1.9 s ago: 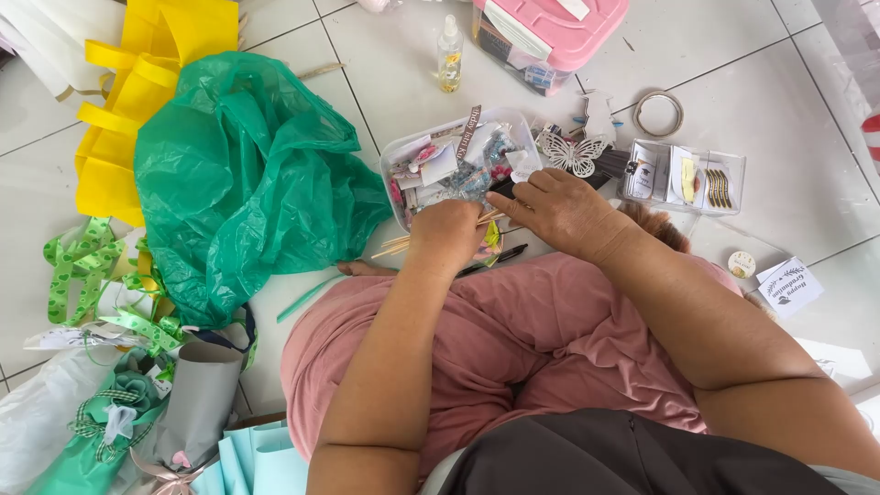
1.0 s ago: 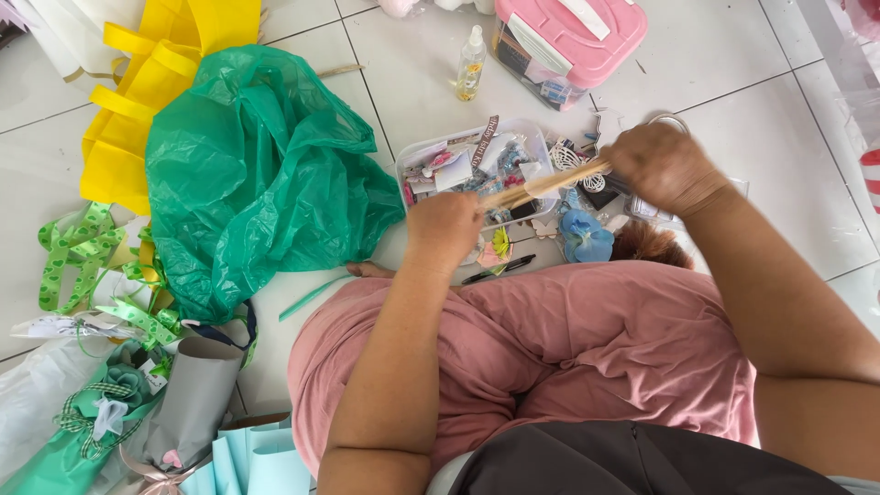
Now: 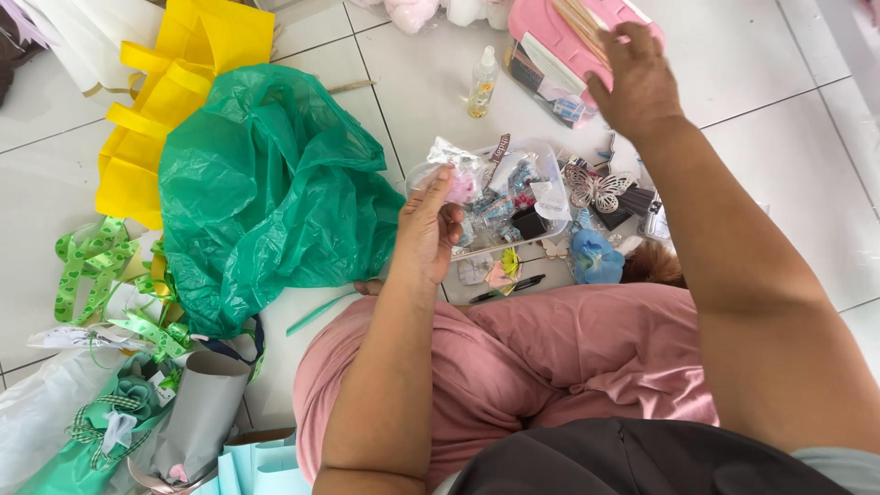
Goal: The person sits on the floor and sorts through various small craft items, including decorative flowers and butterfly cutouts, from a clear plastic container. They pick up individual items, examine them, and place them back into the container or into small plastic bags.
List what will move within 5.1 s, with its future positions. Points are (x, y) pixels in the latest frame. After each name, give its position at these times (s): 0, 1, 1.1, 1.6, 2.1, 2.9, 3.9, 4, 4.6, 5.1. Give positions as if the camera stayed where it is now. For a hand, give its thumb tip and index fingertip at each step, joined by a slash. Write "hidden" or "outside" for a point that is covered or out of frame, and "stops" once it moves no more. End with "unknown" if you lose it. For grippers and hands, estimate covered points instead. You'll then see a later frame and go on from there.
bunch of wooden skewers: (584, 30) (612, 57) stops
small clear bag with pale pink flower: (458, 176) (501, 207) (503, 210) (520, 219) (526, 203) (528, 220) (531, 224) (533, 226) (537, 232) (538, 225)
left hand: (449, 172)/(453, 166) (492, 186)/(502, 201) (494, 190)/(505, 202) (513, 201)/(523, 207) (496, 207)/(507, 222) (499, 206)/(498, 187) (496, 203)/(495, 192) (497, 206)/(498, 194) (498, 210)/(503, 207) (491, 208)/(506, 201)
right hand: (590, 77)/(605, 32) (516, 205)/(521, 184) (518, 202)/(525, 183) (527, 194)/(530, 188) (573, 161)/(570, 171) (543, 209)/(540, 184) (564, 206)/(564, 183) (565, 205)/(564, 183) (563, 202)/(561, 205) (566, 189)/(556, 207)

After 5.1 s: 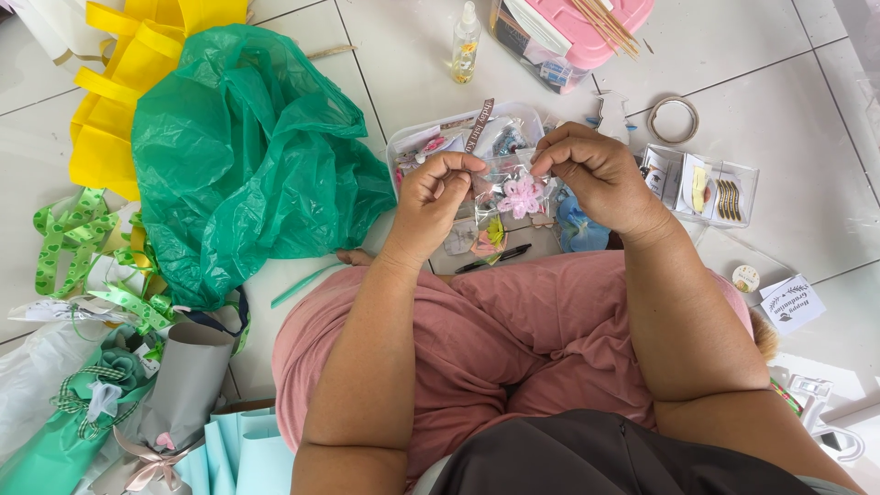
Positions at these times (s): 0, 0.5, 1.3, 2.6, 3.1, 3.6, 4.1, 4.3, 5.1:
small clear bag with pale pink flower: (517, 188) (503, 172) (370, 125) (372, 117) (368, 120) (382, 125) (440, 158) (437, 162) (420, 185)
white folded greeting card with black lettering: (443, 157) (443, 157) (443, 157) hidden (459, 159) (487, 118) (535, 155) (523, 189) (511, 190)
left hand: (469, 172)/(484, 164) (477, 165)/(457, 127) (352, 138)/(340, 111) (358, 132)/(343, 105) (358, 132)/(342, 104) (363, 136)/(348, 108) (434, 166)/(440, 141) (464, 178)/(482, 139) (500, 184)/(497, 190)
right hand: (545, 150)/(535, 169) (524, 166)/(533, 139) (453, 182)/(453, 169) (452, 172)/(453, 166) (461, 138)/(464, 140) (510, 148)/(515, 139) (557, 140)/(556, 130) (549, 174)/(544, 169) (507, 178)/(505, 181)

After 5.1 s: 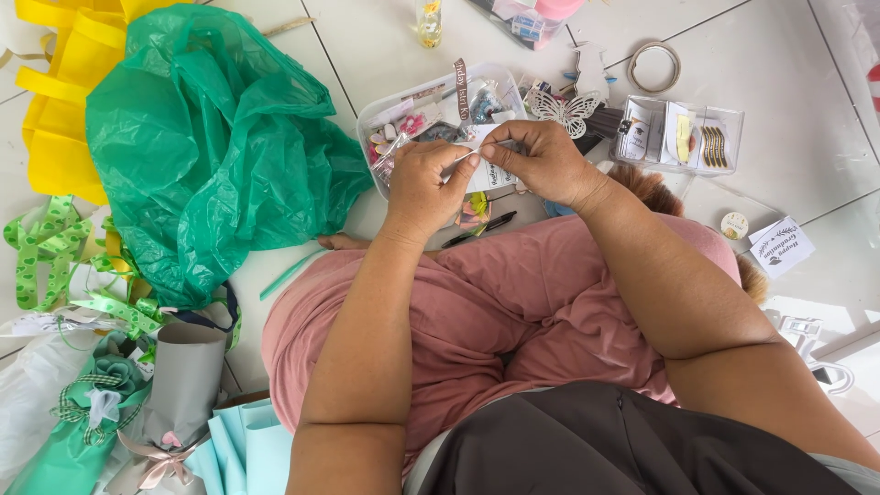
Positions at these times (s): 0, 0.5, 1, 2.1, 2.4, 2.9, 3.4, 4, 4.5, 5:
white folded greeting card with black lettering: (488, 159) (494, 159) (497, 160) (500, 160) (500, 161) (499, 151) (490, 147) (488, 160) (498, 105) (508, 129)
left hand: (476, 155)/(474, 161) (477, 152)/(478, 156) (476, 148)/(478, 156) (477, 149)/(482, 155) (479, 150)/(484, 158) (475, 147)/(477, 153) (474, 147)/(479, 151) (475, 150)/(482, 147) (459, 138)/(472, 116) (465, 143)/(468, 141)
right hand: (483, 148)/(481, 151) (485, 143)/(482, 148) (489, 134)/(487, 143) (493, 134)/(492, 141) (498, 134)/(494, 137) (497, 174)/(505, 92) (493, 152)/(512, 90) (488, 139)/(487, 122) (493, 133)/(495, 128) (505, 124)/(504, 124)

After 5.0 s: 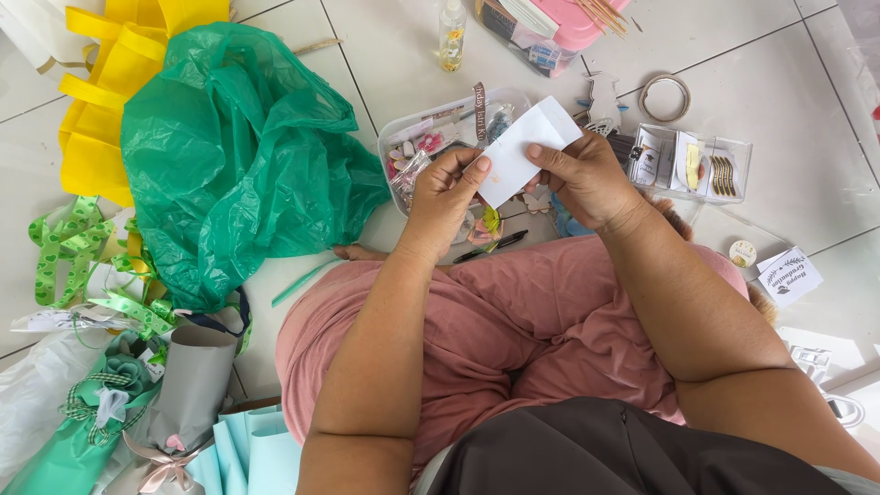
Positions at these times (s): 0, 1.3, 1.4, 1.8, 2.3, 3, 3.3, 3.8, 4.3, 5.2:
white folded greeting card with black lettering: (524, 150) (574, 184) stops
brown printed ribbon strip: (480, 111) (480, 111) (480, 111) (477, 100) (518, 78) hidden hidden hidden hidden hidden
packaged card with pale pink flower: hidden hidden hidden hidden (466, 124) (466, 116) (449, 116) (383, 105) (431, 124) hidden
packaged floral card with pale pink flower: hidden (472, 182) (472, 182) (472, 182) (472, 182) (472, 182) (472, 182) (472, 182) (476, 129) (372, 105)
left hand: (485, 161)/(487, 159) (415, 177)/(409, 155) (420, 190)/(414, 160) (439, 190)/(429, 184) (453, 192)/(442, 168) (450, 169)/(423, 129) (453, 137)/(422, 118) (405, 128)/(380, 123) (416, 121)/(431, 126) (372, 110)/(374, 121)
right hand: (524, 145)/(523, 145) (535, 156)/(532, 118) (501, 163)/(490, 131) (478, 120)/(477, 114) (524, 100)/(527, 97) (483, 120)/(478, 120) (476, 109)/(474, 102) (467, 170)/(465, 161) (482, 105)/(483, 94) (501, 165)/(491, 157)

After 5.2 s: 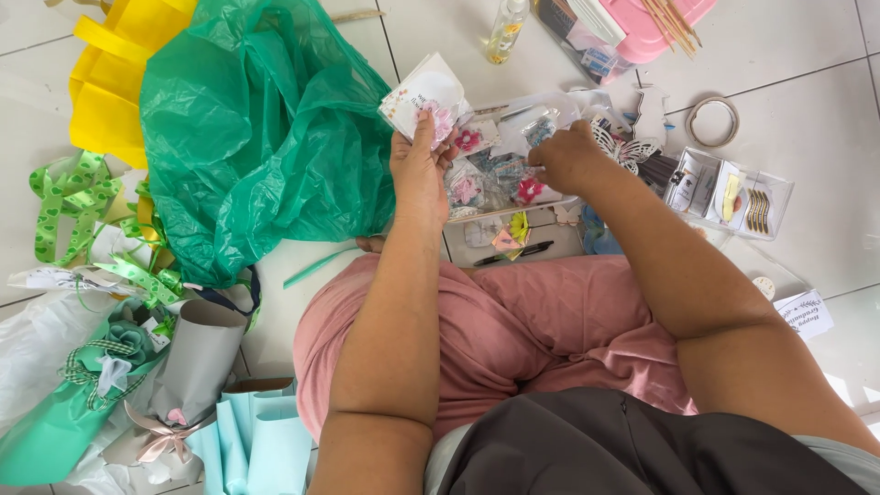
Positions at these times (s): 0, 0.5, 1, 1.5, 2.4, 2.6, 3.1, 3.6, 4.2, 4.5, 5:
packaged floral card with pale pink flower: (425, 103) (468, 116) hidden hidden hidden hidden hidden hidden hidden hidden hidden
packaged card with magenta flower: (540, 187) (530, 113) (462, 105) (431, 102) (431, 106) (434, 106) (436, 107) (446, 112) (446, 111) (451, 111) (493, 158)
small black box: hidden (547, 186) (547, 186) (547, 186) (547, 186) (547, 188) (595, 148) (617, 129) (669, 192) stops
crinkled clear plastic wrapper: hidden hidden hidden hidden hidden hidden hidden hidden hidden (585, 143) (602, 111)
left hand: (426, 110)/(424, 120) (488, 130)/(483, 124) (458, 117)/(452, 112) (428, 112)/(424, 115) (425, 114)/(419, 122) (429, 114)/(423, 121) (430, 119)/(423, 117) (439, 123)/(431, 122) (440, 120)/(434, 125) (444, 122)/(435, 121) (487, 162)/(481, 167)
right hand: (542, 176)/(532, 166) (540, 103)/(563, 97) (538, 81)/(538, 69) (535, 132)/(534, 127) (526, 155)/(519, 140) (549, 186)/(552, 176) (610, 154)/(612, 142) (632, 133)/(622, 139) (565, 175)/(541, 141) (585, 167)/(578, 123) (612, 107)/(606, 103)

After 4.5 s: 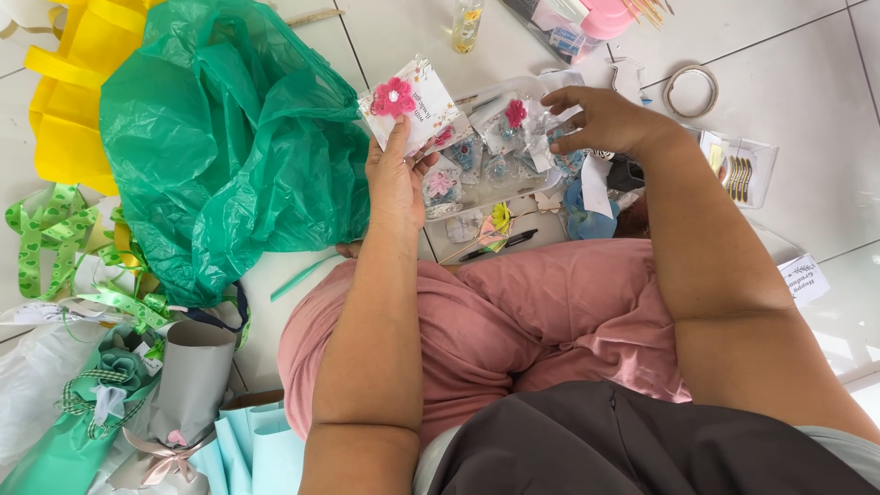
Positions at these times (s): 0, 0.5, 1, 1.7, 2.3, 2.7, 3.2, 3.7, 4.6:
packaged card with magenta flower: (408, 107) (459, 151) (451, 141) (451, 141) (451, 141) (451, 141) hidden hidden hidden
crinkled clear plastic wrapper: (553, 127) (563, 93) (502, 128) (389, 102) (392, 101) (397, 104) (419, 107) (442, 114) (436, 111)
blue miniature bouquet ornament: hidden hidden hidden hidden hidden hidden (502, 168) (540, 115) (522, 116)
left hand: (403, 120)/(396, 119) (454, 156)/(450, 161) (509, 162)/(484, 173) (408, 116)/(401, 123) (408, 113)/(404, 118) (419, 116)/(412, 116) (429, 115)/(426, 129) (452, 128)/(456, 128) (448, 130)/(448, 116)
right hand: (554, 152)/(544, 107) (573, 88)/(567, 85) (511, 140)/(506, 136) (486, 182)/(478, 162) (501, 183)/(496, 175) (490, 192)/(491, 176) (505, 148)/(505, 138) (566, 123)/(570, 108) (538, 128)/(556, 97)

